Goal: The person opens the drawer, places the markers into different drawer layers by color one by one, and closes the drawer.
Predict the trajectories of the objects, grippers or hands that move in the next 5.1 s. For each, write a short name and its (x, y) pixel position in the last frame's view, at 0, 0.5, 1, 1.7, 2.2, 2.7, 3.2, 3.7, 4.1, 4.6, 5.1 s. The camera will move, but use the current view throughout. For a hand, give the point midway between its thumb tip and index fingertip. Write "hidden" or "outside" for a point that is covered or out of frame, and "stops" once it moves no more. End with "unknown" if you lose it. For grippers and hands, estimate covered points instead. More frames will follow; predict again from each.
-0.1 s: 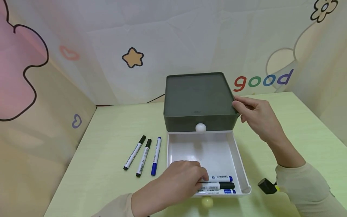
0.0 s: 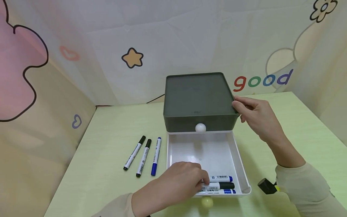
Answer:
black-capped whiteboard marker: (207, 186) (207, 187) (207, 186) (202, 173) (186, 146) (147, 145) (136, 155) (137, 158) (144, 144) stops
left hand: (204, 180) (204, 180) (205, 179) (198, 169) (177, 149) (148, 147) (140, 153) (140, 156) (154, 153) (161, 153) (160, 152)

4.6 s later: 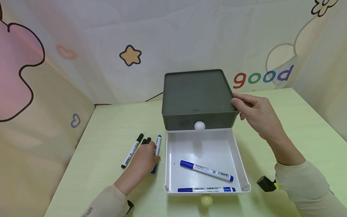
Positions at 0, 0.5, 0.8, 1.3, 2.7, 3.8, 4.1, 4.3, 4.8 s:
blue-capped whiteboard marker: (157, 154) (156, 154) (154, 152) (149, 150) (137, 132) (195, 155) (203, 168) (204, 173) (204, 178)
left hand: (161, 151) (159, 151) (157, 148) (152, 147) (141, 130) (187, 157) (195, 166) (196, 170) (198, 172)

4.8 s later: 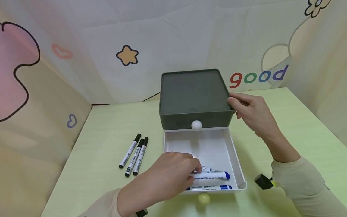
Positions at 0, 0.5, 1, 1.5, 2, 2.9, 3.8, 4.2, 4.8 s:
white drawer with yellow-green knob: (203, 161) (203, 161) (203, 161) (203, 161) (203, 161) (203, 160) (201, 149) (199, 143) (197, 137)
left hand: (195, 171) (198, 171) (201, 168) (202, 186) (206, 199) (207, 193) (205, 169) (202, 154) (199, 141)

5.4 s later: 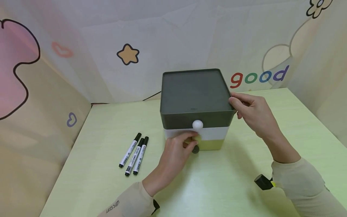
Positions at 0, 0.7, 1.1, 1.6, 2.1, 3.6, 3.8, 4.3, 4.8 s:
yellow-green drawer with dark knob: (198, 145) (198, 145) (197, 145) (197, 145) (197, 145) (200, 163) (201, 166) (201, 171) (202, 170)
left hand: (198, 138) (194, 146) (194, 146) (197, 146) (198, 147) (203, 182) (203, 187) (203, 197) (205, 199)

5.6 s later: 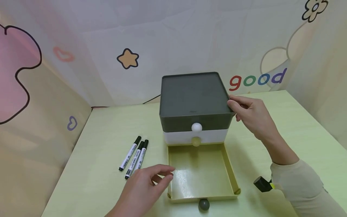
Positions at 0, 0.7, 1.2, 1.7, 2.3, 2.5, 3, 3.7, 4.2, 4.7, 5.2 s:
black-capped whiteboard marker: (130, 153) (130, 153) (130, 153) (130, 152) (130, 152) (129, 152) (124, 148) (127, 145) (135, 143) (162, 147) (189, 159)
left hand: (176, 169) (136, 143) (133, 143) (136, 147) (135, 147) (134, 148) (130, 144) (133, 141) (141, 141) (165, 148) (188, 158)

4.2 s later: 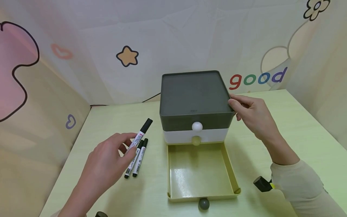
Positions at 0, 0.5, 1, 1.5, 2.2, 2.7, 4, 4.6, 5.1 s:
black-capped whiteboard marker: (135, 143) (163, 147) (190, 159) (200, 168) (200, 180) (201, 184) (201, 194) stops
left hand: (141, 140) (166, 147) (188, 157) (198, 165) (200, 176) (201, 180) (186, 159) (164, 152) (144, 148)

